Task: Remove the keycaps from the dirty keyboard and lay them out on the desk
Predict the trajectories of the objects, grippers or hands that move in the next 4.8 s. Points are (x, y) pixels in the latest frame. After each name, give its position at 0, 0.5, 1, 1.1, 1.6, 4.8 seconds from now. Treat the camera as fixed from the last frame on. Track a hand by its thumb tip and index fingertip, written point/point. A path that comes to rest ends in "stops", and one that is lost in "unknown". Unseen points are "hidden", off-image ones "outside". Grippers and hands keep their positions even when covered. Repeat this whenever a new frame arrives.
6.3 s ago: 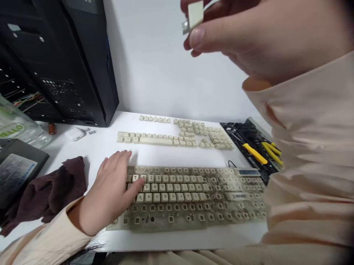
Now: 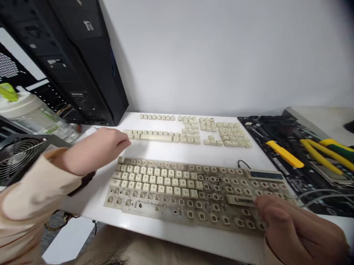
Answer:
left hand: (131, 141)/(125, 149) (132, 150)/(122, 160) (129, 149)/(121, 162) (128, 149)/(120, 163) (127, 151)/(117, 163) unknown
right hand: (267, 206)/(265, 226) (205, 196)/(206, 200) (136, 199)/(135, 169) stops

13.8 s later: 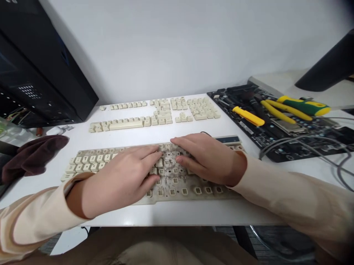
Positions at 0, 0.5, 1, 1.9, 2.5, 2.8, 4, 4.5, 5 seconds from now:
left hand: (159, 172)/(165, 155) (163, 176)/(162, 154) (163, 173)/(162, 154) (152, 175)/(166, 179) (148, 182)/(166, 190) (151, 182)/(166, 184) (170, 180)/(159, 182) (164, 175)/(154, 177) (159, 187)/(181, 170)
right hand: (176, 156)/(171, 144) (176, 157)/(173, 149) stops

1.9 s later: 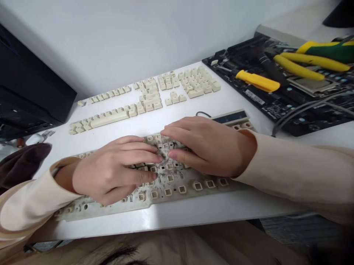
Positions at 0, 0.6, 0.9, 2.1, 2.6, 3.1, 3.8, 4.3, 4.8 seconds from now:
left hand: (138, 178)/(156, 179) (134, 188)/(156, 193) (137, 187)/(155, 186) (159, 181)/(149, 184) (152, 177)/(138, 183) (148, 191)/(172, 166) (144, 212)/(169, 170) (147, 207)/(164, 171) (125, 174)/(130, 149)
right hand: (166, 152)/(166, 143) (166, 151)/(166, 143) (166, 151)/(167, 142) (166, 151)/(164, 141) (164, 151)/(165, 138) (165, 151)/(165, 141) (171, 158)/(162, 148) (167, 169)/(169, 173) (170, 155)/(153, 141)

